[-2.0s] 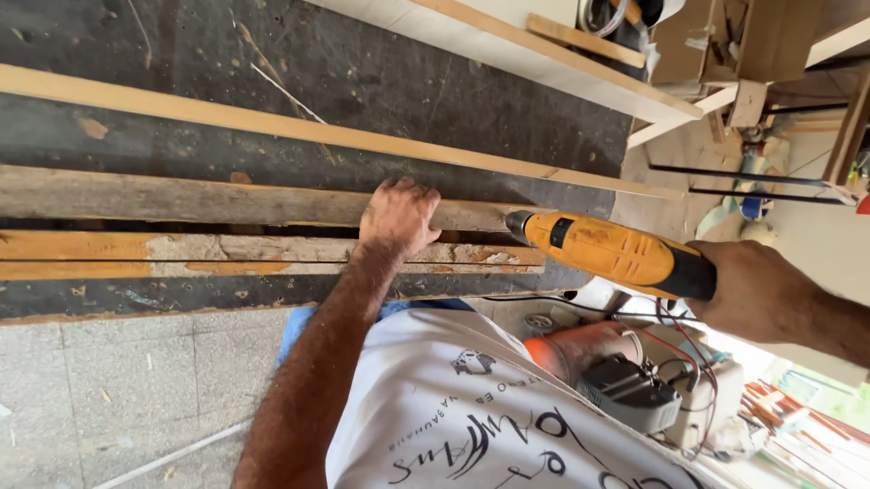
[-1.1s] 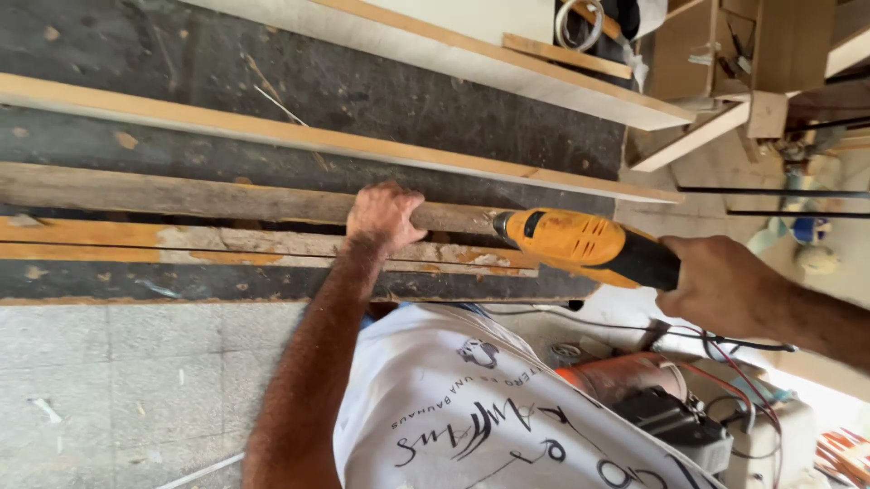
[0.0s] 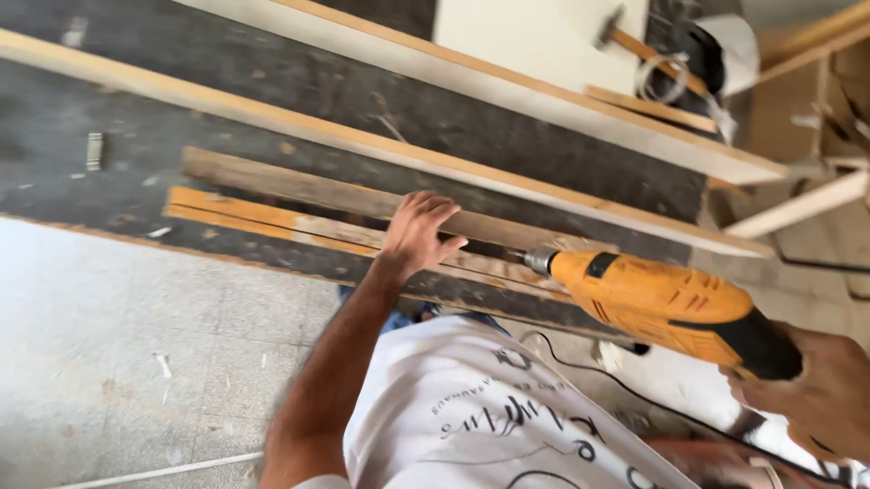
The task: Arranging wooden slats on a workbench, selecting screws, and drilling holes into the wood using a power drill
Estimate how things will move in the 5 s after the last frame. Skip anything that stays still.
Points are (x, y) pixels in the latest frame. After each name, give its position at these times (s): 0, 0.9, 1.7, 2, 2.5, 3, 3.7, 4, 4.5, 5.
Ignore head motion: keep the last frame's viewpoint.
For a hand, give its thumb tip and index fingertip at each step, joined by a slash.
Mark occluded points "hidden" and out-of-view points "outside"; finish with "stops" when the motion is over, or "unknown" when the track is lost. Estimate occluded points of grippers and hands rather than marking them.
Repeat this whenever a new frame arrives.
yellow and black power drill: (659, 307) (302, 176) (277, 171) (249, 158) (257, 159) (246, 156) (232, 162) (239, 165) (570, 344) (701, 400)
left hand: (464, 239)/(457, 207) (229, 186)/(218, 149) (239, 188)/(232, 153) (241, 188)/(233, 152) (238, 187)/(230, 151) (234, 185)/(229, 151) (229, 185)/(227, 149) (231, 187)/(227, 152) (241, 188)/(230, 144) (460, 287)/(472, 244)
right hand: (736, 385)/(729, 353) (342, 236)/(363, 198) (300, 215)/(337, 151) (271, 189)/(297, 148) (282, 171)/(296, 132) (267, 185)/(287, 144) (261, 202)/(273, 183) (252, 222)/(296, 185) (593, 483)/(611, 434) outside/(746, 477)

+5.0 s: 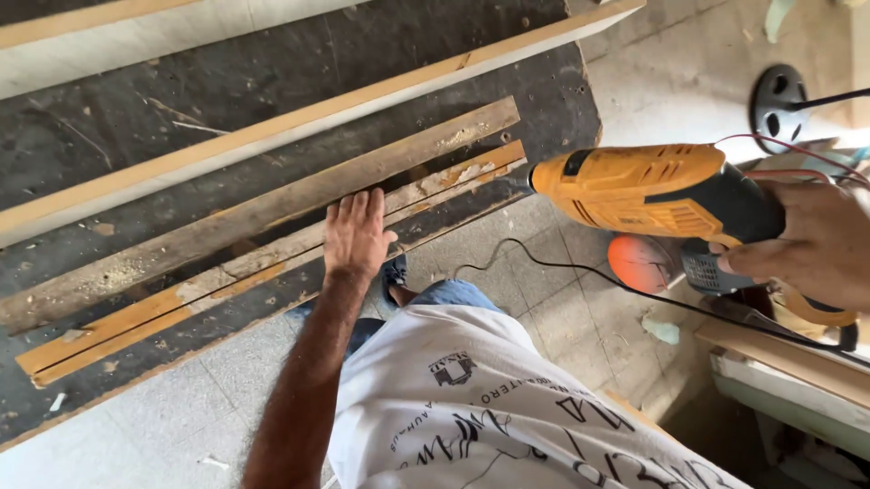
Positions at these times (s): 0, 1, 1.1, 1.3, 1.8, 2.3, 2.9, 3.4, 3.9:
yellow and black power drill: (654, 194) (619, 157) (614, 158) (616, 151) (589, 156) (574, 148) (579, 152) (469, 214) (320, 299)
left hand: (396, 235)/(377, 188) (396, 226)/(377, 195) (396, 226)/(377, 195) (397, 223)/(380, 191) (394, 224)/(382, 191) (398, 222)/(383, 192) (400, 223)/(383, 193) (402, 219)/(383, 187) (130, 368)/(11, 345)
right hand: (726, 263)/(722, 235) (697, 193)/(703, 184) (701, 190)/(702, 176) (710, 181)/(699, 163) (681, 168)/(666, 137) (650, 178)/(659, 159) (624, 197)/(645, 151) unknown

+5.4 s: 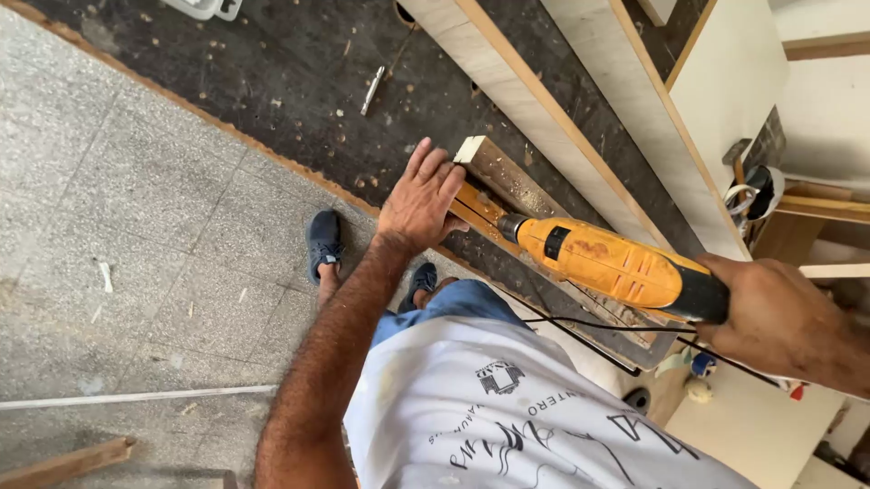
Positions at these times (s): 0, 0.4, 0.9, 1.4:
right hand: (710, 330)/(679, 274) (687, 337)/(684, 296) (689, 350)/(681, 311) (687, 336)/(684, 313)

